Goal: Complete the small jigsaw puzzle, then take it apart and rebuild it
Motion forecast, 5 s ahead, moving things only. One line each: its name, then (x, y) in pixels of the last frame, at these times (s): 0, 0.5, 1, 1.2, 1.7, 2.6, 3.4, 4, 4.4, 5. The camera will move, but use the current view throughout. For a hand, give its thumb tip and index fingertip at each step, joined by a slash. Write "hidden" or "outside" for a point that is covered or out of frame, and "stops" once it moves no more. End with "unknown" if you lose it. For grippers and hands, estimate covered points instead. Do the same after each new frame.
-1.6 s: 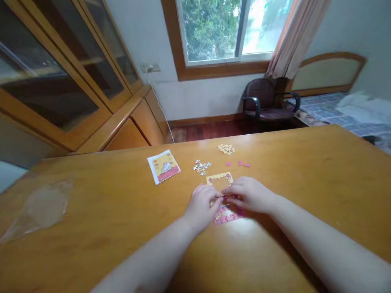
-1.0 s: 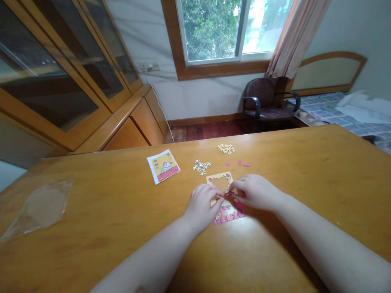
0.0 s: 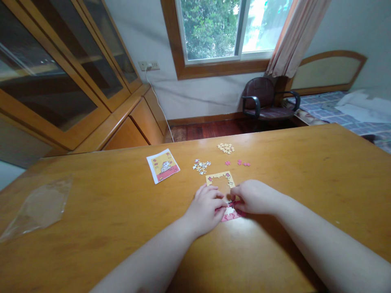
partly assembled yellow and pink jigsaw puzzle: (223, 197) (223, 197) (223, 197) (223, 197) (223, 197) (223, 197) (224, 188) (220, 182) stops
pink jigsaw piece: (227, 163) (227, 163) (227, 163) (227, 163) (227, 163) (232, 166) (238, 165) (236, 167) (236, 170) (238, 171)
left hand: (224, 209)/(228, 209) (225, 208)/(228, 208) (225, 209)/(229, 209) (225, 208)/(230, 208) (225, 208)/(229, 208) (215, 202)/(218, 198) (223, 206)/(219, 185) (218, 200)/(215, 184) (217, 200)/(218, 192) (219, 202)/(221, 194)
right hand: (237, 204)/(234, 202) (236, 204)/(235, 204) (234, 204)/(231, 205) (235, 204)/(230, 205) (234, 206)/(232, 209) (232, 173)/(231, 167) (241, 165)/(237, 166) (240, 167)/(239, 169) (236, 169)/(237, 170) (248, 175)/(244, 170)

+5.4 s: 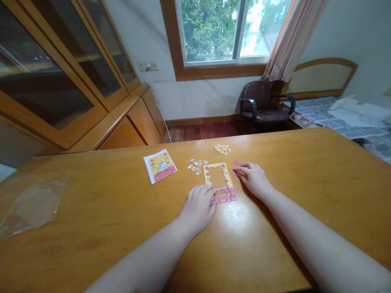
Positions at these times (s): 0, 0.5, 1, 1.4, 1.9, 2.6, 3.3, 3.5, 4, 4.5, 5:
pink jigsaw piece: (241, 164) (240, 164) (243, 168) (241, 175) (242, 175) (242, 182) (241, 187) (235, 190) (228, 194) (229, 195) (225, 196)
right hand: (237, 173)/(234, 170) (242, 170)/(243, 162) (243, 170)/(242, 171) (243, 174)/(248, 178) (248, 177)/(241, 176) (245, 182)/(244, 183) (243, 189)/(244, 191) (238, 191)/(236, 191) (231, 197)/(229, 198) (231, 200)/(234, 203) (234, 216)/(236, 208)

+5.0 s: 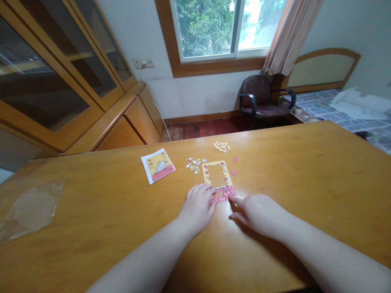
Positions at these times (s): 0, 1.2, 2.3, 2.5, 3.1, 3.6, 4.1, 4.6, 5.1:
pink jigsaw piece: (235, 160) (235, 160) (235, 160) (235, 160) (235, 160) (235, 160) (235, 160) (240, 167) (244, 176)
left hand: (215, 201)/(217, 192) (220, 211)/(225, 200) (218, 209)/(222, 194) (219, 209)/(222, 193) (219, 210)/(224, 196) (223, 214)/(225, 193) (220, 206)/(219, 185) (214, 197)/(213, 183) (209, 190)/(209, 180)
right hand: (233, 215)/(236, 206) (231, 207)/(234, 198) (232, 207)/(233, 199) (232, 207)/(233, 199) (232, 207)/(233, 201) (230, 205)/(228, 196) (238, 169)/(238, 157) (242, 169)/(240, 168) (248, 177)/(243, 178)

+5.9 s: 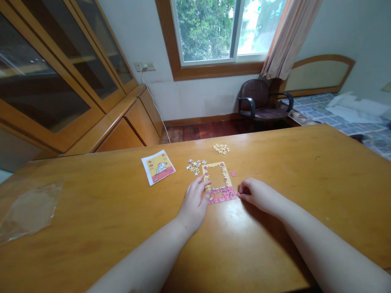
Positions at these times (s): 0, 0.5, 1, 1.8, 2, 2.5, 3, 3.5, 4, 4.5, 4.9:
pink jigsaw piece: (238, 194) (230, 196) (227, 195) (222, 202) (223, 202) (221, 200) (221, 201) (219, 200) stops
left hand: (208, 191)/(211, 184) (211, 197)/(213, 189) (214, 200)/(217, 191) (216, 202)/(219, 193) (215, 203)/(218, 192) (216, 201)/(218, 191) (212, 203)/(217, 190) (213, 203)/(217, 191) (212, 203)/(217, 190) (212, 203)/(217, 191) (212, 202)/(217, 198)
right hand: (242, 195)/(241, 195) (233, 200)/(233, 201) (231, 198)/(230, 198) (225, 204)/(223, 203) (226, 205)/(223, 205) (221, 204)/(220, 204) (224, 210)/(226, 212) (222, 211)/(221, 207) (221, 211)/(219, 205) (221, 212)/(217, 202) (223, 208)/(222, 204)

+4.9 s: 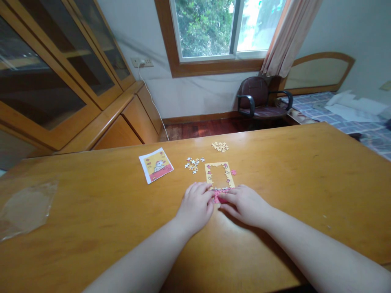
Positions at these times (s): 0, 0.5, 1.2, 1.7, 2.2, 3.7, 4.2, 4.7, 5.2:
pink jigsaw piece: (234, 173) (234, 173) (235, 173) (240, 180) (240, 184) (230, 189) (230, 191) (225, 193) (223, 194)
right hand: (221, 207)/(220, 202) (232, 188)/(228, 187) (235, 174)/(234, 172) (242, 182)/(240, 183) (240, 184)/(241, 185) (231, 193)/(231, 194) (231, 195)/(228, 198) (225, 197)/(223, 200) (224, 197)/(222, 199)

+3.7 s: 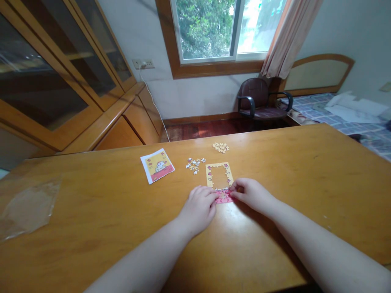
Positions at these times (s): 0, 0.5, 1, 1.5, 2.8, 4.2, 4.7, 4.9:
pink jigsaw piece: (230, 190) (230, 191) (226, 193) (223, 194) (223, 195) (222, 196) hidden hidden
left hand: (215, 203)/(221, 199) (214, 203)/(221, 199) (214, 202)/(221, 199) (214, 203)/(221, 199) (216, 205)/(223, 197) (212, 197)/(213, 182) (202, 189)/(201, 179) (196, 184)/(192, 173)
right hand: (232, 194)/(231, 194) (232, 195)/(228, 199) (226, 197)/(224, 200) (224, 197)/(222, 200) (226, 196)/(225, 200) (227, 191)/(226, 172) stops

